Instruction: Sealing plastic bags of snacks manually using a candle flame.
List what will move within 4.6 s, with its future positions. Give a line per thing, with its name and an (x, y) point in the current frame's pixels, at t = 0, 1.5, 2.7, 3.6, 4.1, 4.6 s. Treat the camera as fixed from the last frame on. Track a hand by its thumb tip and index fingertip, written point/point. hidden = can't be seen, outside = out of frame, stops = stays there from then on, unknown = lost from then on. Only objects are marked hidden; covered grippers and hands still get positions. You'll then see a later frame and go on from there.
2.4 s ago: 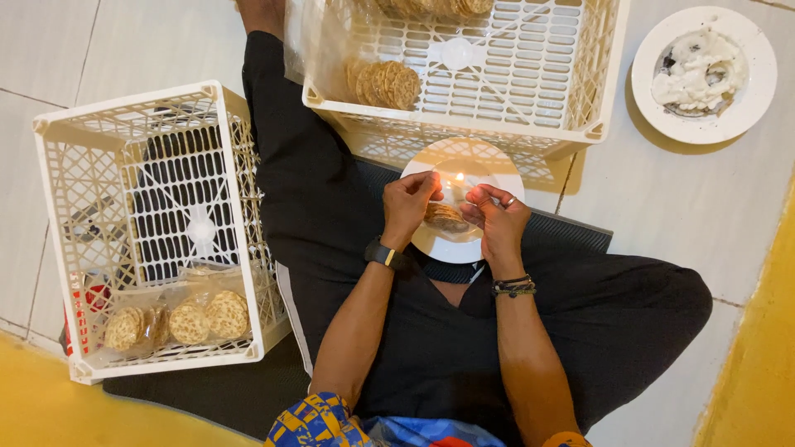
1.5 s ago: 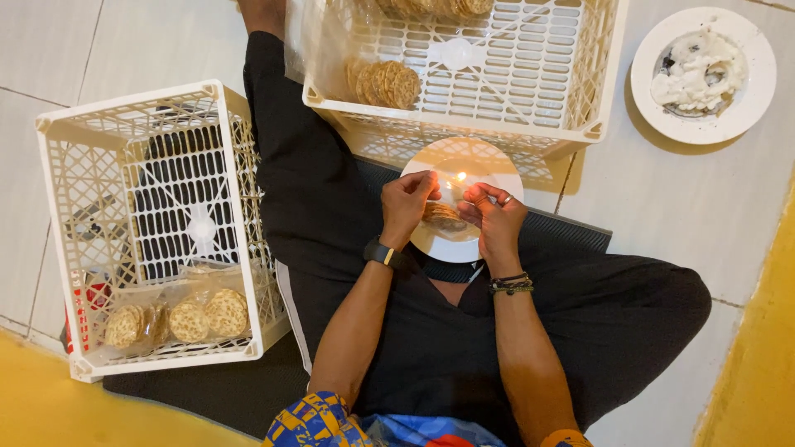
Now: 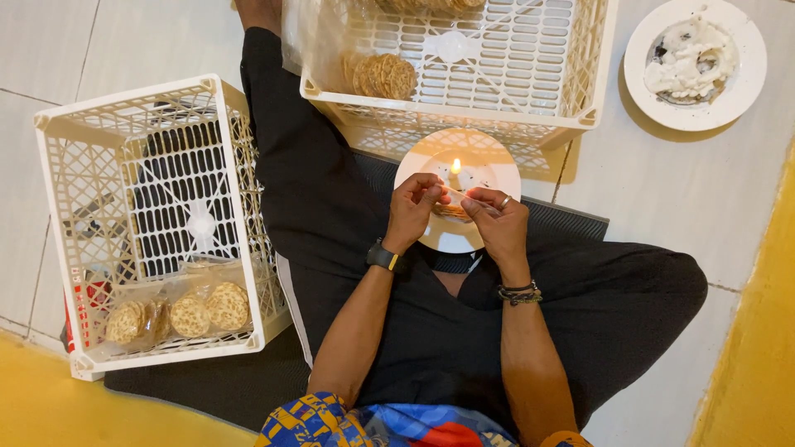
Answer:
left hand: (442, 186)/(440, 183) (445, 190)/(444, 186) (445, 192)/(444, 180) (456, 201)/(447, 185) (468, 212)/(456, 180) (470, 218)/(458, 183)

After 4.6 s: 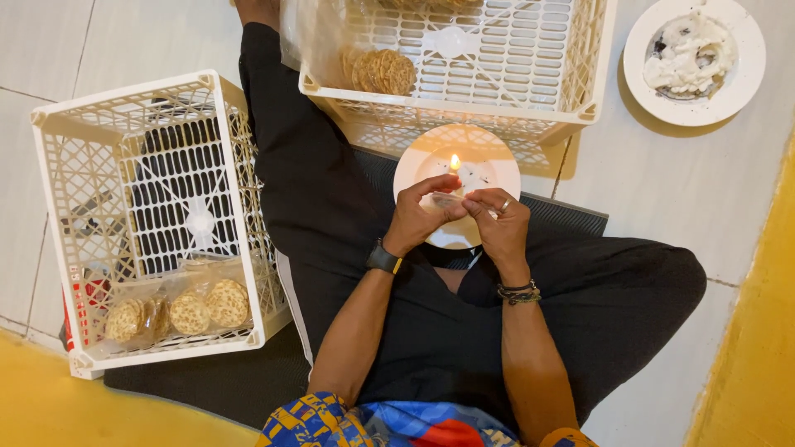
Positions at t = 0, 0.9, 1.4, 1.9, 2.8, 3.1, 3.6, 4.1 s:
clear bag of round crackers: (450, 204) (449, 205) (450, 205) (449, 207) (454, 208) (456, 214) (443, 227) (382, 269)
left hand: (469, 215)/(457, 181) (471, 217)/(456, 174) (469, 214)/(439, 156) (462, 211)/(440, 158) (459, 210)/(445, 166) (453, 201)/(440, 166) (440, 204)/(438, 195) (342, 226)/(356, 227)
right hand: (462, 201)/(467, 198) (463, 204)/(471, 186) (461, 204)/(472, 181) (461, 206)/(472, 184) (459, 208)/(469, 190) (467, 204)/(473, 189) (452, 217)/(464, 191) (403, 232)/(405, 222)

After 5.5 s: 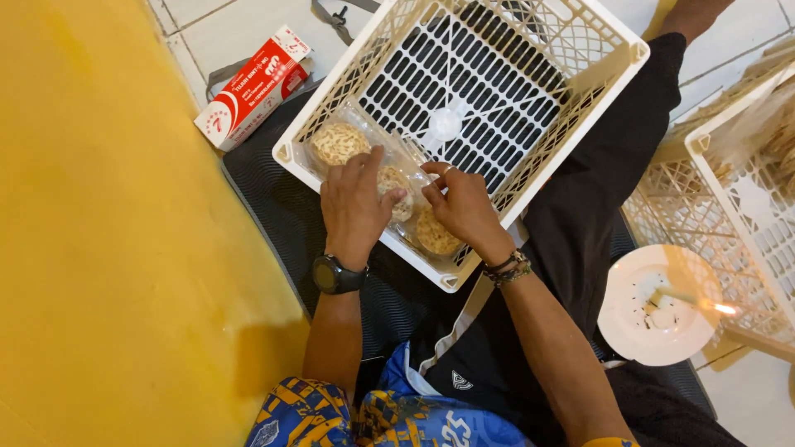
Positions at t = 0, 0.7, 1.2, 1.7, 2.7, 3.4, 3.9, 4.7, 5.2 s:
clear bag of round crackers: (338, 143) (338, 143) (338, 143) (338, 143) (356, 117) (336, 138) (340, 129) (340, 136) (302, 198)
left hand: (405, 187)/(380, 146) (412, 170)/(371, 138) (408, 180)/(366, 147) (403, 176)/(363, 154) (396, 178)/(362, 167) (358, 161)/(344, 173) (358, 141)/(329, 120) (359, 151)/(328, 115) (446, 133)/(444, 93)
right hand: (430, 189)/(424, 168) (414, 174)/(409, 149) (417, 157)/(426, 135) (415, 159)/(422, 136) (375, 132)/(372, 115) (369, 142)/(352, 132) (362, 119)/(352, 117) (382, 118)/(368, 102) (440, 107)/(426, 80)

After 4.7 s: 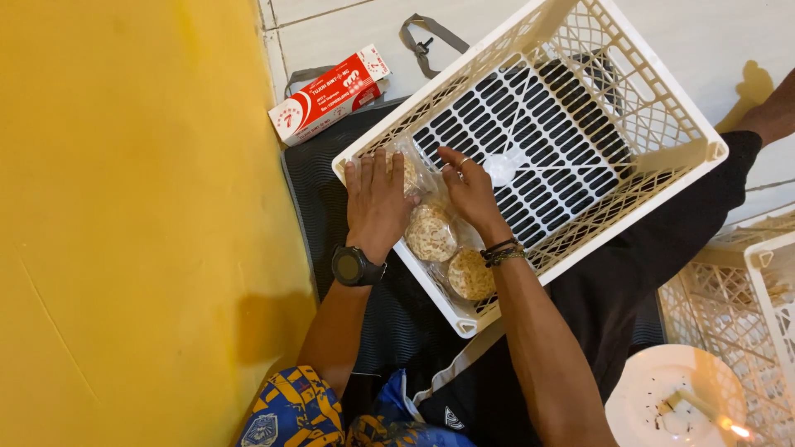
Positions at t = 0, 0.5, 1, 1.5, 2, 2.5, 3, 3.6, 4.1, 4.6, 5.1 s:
clear bag of round crackers: hidden hidden (751, 250) (751, 250) (755, 298) (738, 293) (781, 326) outside outside outside outside
clear bag of round crackers: (400, 173) (364, 192) stops
left hand: (416, 194)/(396, 152) (514, 212)/(525, 176) (711, 311)/(734, 280) outside (767, 272)/outside (765, 261)/(782, 225) outside outside outside outside outside
right hand: (447, 170)/(438, 150) (516, 187)/(510, 158) (709, 284)/(719, 265) outside outside (760, 325)/(776, 312) (780, 343)/outside outside outside outside outside

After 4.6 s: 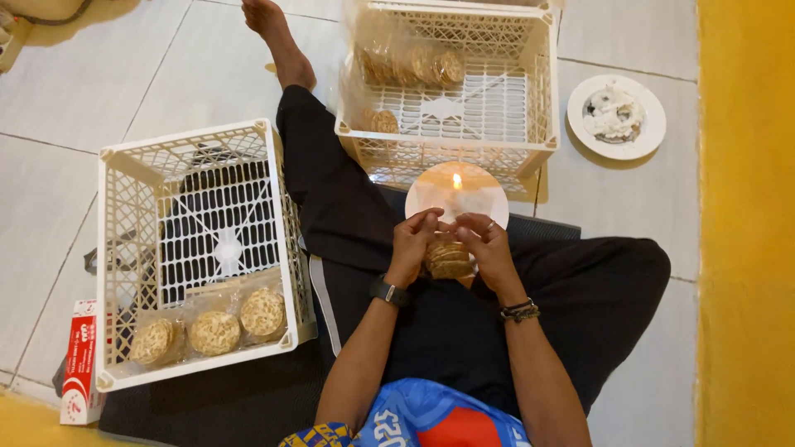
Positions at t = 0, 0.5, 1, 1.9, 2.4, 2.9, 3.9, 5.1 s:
clear bag of round crackers: (447, 255) (449, 260) (463, 264) (462, 269) (462, 275) (462, 273) (464, 283) (463, 271)
left hand: (435, 213)/(441, 209) (448, 237)/(446, 226) (463, 241)/(459, 230) (464, 243)/(463, 239) (459, 234)/(457, 223) (459, 223)/(456, 215) (470, 232)/(466, 227) (457, 202)/(456, 200)
right hand: (459, 228)/(460, 217) (485, 216)/(479, 213) (475, 228)/(472, 221) (486, 219)/(482, 211) (480, 231)/(481, 215) (485, 224)/(485, 212) (491, 211)/(489, 204) (487, 204)/(487, 198)

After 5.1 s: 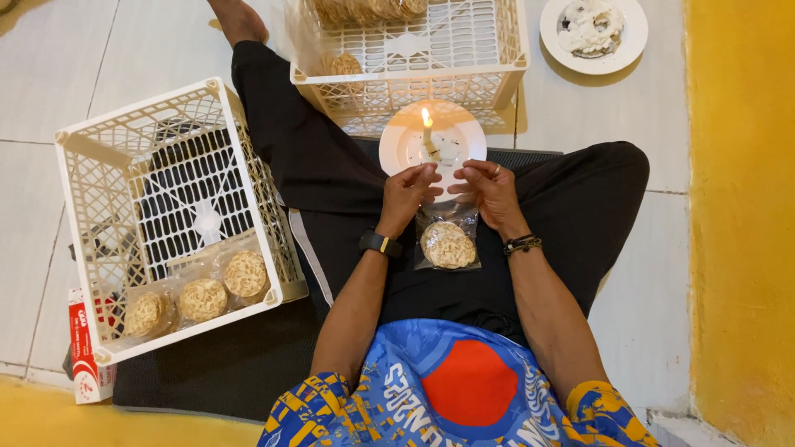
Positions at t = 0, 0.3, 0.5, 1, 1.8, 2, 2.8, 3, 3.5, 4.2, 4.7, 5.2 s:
left hand: (433, 167)/(434, 166) (423, 160)/(428, 159) (426, 168)/(426, 161) (425, 174)/(424, 164) (420, 174)/(422, 173) (429, 177)/(425, 172) (431, 182)/(433, 171) (428, 182)/(431, 173) (439, 179)/(431, 174) (440, 184)/(433, 172) (440, 186)/(435, 177) (427, 181)/(429, 168)
right hand: (467, 168)/(467, 162) (471, 168)/(468, 162) (470, 166)/(466, 162) (472, 170)/(472, 162) (472, 172)/(473, 167) (467, 173)/(472, 168) (469, 181)/(471, 174) (468, 179)/(469, 170) (454, 185)/(454, 181) (452, 185)/(456, 171) (450, 186)/(454, 173) (456, 183)/(458, 172)

